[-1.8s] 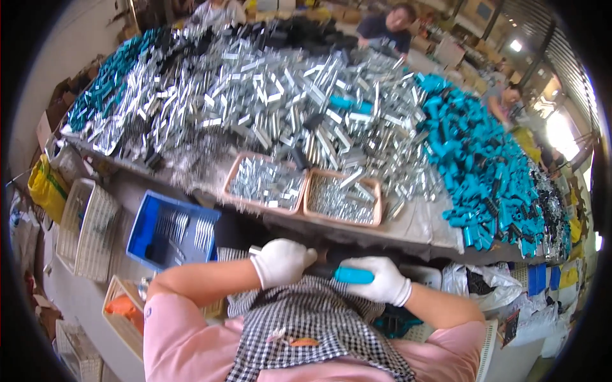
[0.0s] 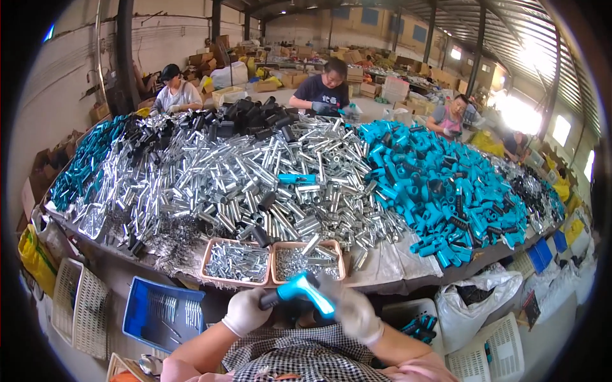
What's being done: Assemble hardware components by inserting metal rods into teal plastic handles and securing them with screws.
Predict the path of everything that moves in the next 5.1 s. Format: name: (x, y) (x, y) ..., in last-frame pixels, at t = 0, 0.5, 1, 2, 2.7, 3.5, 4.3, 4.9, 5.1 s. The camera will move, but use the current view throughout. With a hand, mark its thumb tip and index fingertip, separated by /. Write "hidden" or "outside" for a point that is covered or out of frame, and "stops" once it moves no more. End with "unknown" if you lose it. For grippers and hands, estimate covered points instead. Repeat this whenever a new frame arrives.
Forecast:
teal and black handle assembly: (279, 295) (286, 310) (298, 326) (281, 282) (274, 325) (265, 334) stops
left hand: (276, 315)/(272, 309) (278, 328)/(274, 321) (283, 337)/(278, 328) (258, 254)/(261, 247) (290, 318)/(295, 320) (299, 339)/(286, 329) stops
right hand: (337, 297)/(326, 283) (334, 285)/(324, 273) (336, 286)/(325, 281) (294, 331)/(298, 294) (371, 232)/(371, 226) (315, 329)/(309, 299) (318, 333)/(320, 322) (313, 333)/(320, 315) (320, 329)/(328, 335)

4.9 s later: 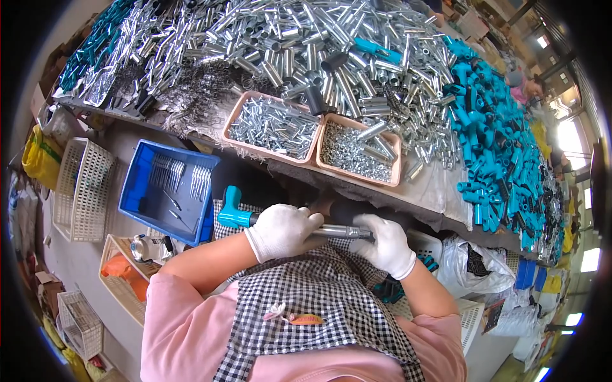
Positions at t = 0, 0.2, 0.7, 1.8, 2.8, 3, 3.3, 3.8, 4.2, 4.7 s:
teal and black handle assembly: (282, 225) (283, 225) (283, 225) (340, 223) (331, 229) hidden hidden hidden hidden hidden
left hand: (319, 244)/(310, 226) (320, 245)/(313, 226) (320, 244)/(308, 227) (336, 212)/(342, 220) (332, 221)/(338, 223) (318, 205)/(327, 211) (314, 226)/(312, 225) (304, 227)/(303, 223) (297, 217)/(299, 216) (304, 224)/(305, 215)
right hand: (346, 246)/(358, 223) (353, 241)/(354, 248) (346, 242)/(354, 226) (339, 224)/(337, 225) (329, 223)/(331, 225) (316, 214)/(316, 212) (298, 216)/(300, 212) (292, 218)/(294, 213) (300, 204)/(300, 199) (303, 208)/(300, 203)

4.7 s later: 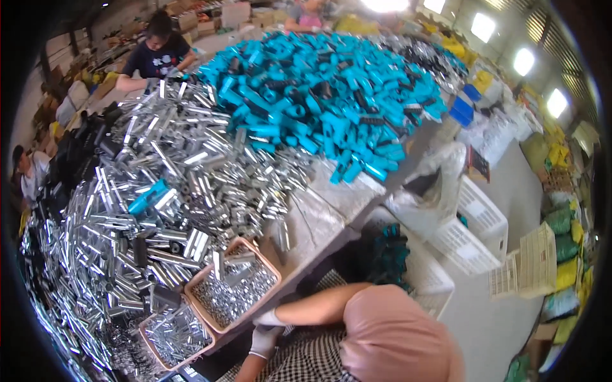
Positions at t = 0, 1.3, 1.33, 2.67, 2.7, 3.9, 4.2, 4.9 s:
wide metal tube: (219, 265) (219, 265) (219, 265) (209, 273) (207, 273) (260, 344) (268, 351) (268, 313)
slim metal tube: hidden hidden hidden (89, 246) (87, 245) (240, 348) (267, 345) (234, 299)
left hand: (278, 328)/(272, 320) (284, 323)/(284, 318) (287, 322)/(286, 317) (107, 244)/(96, 254) (105, 243)/(94, 252) (228, 364)/(228, 354) (177, 335)/(151, 324) (120, 293)/(115, 300)
right hand: (262, 324)/(258, 322) (384, 304)/(383, 300) (384, 303)/(380, 298) (211, 272)/(216, 263) (212, 268)/(216, 260) (265, 355)/(256, 341) (266, 360)/(254, 347) (261, 306)/(252, 301)

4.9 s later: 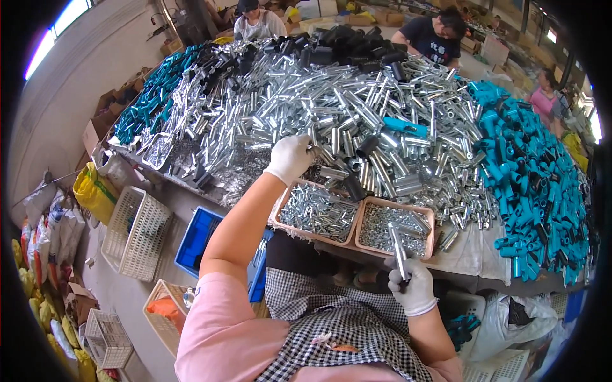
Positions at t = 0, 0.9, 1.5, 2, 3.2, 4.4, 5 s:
wide metal tube: (404, 269) (389, 288) (364, 295) (358, 283) (358, 297) (392, 298) (434, 292)
slim metal tube: (395, 239) (373, 283) (352, 295) (343, 283) (340, 287) (381, 285) (429, 279)
thin metal rod: hidden hidden hidden hidden (296, 260) (370, 275) hidden
slotted teal plastic sleeve: (405, 127) (405, 127) (405, 127) (405, 127) (405, 127) (405, 127) (417, 130)
left hand: (320, 148)/(306, 146) (359, 291)/(366, 273) (350, 307)/(346, 292) (245, 245)/(239, 244) (287, 249)/(283, 242) (368, 269)/(374, 271) (404, 131)/(419, 118)
right hand: (405, 261)/(400, 253) (387, 292)/(390, 282) (348, 303)/(351, 278) (352, 292)/(353, 282) (350, 302)/(356, 286) (386, 304)/(396, 288) (425, 296)/(431, 283)

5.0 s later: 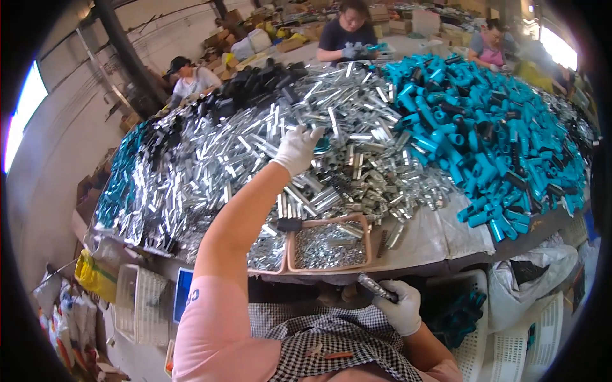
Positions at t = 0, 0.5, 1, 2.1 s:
wide metal tube: (385, 294) (367, 297) (336, 315) hidden
slim metal tube: (370, 284) (348, 287) hidden hidden
slotted teal plastic sleeve: (318, 144) (299, 244) (296, 311) (307, 299)
left hand: (307, 150)/(317, 131) (295, 232)/(294, 223) (287, 309)/(292, 304) (266, 259)/(269, 250)
right hand: (372, 302)/(376, 287) (354, 304)/(360, 290) (321, 327)/(327, 311) (312, 311)/(321, 305)

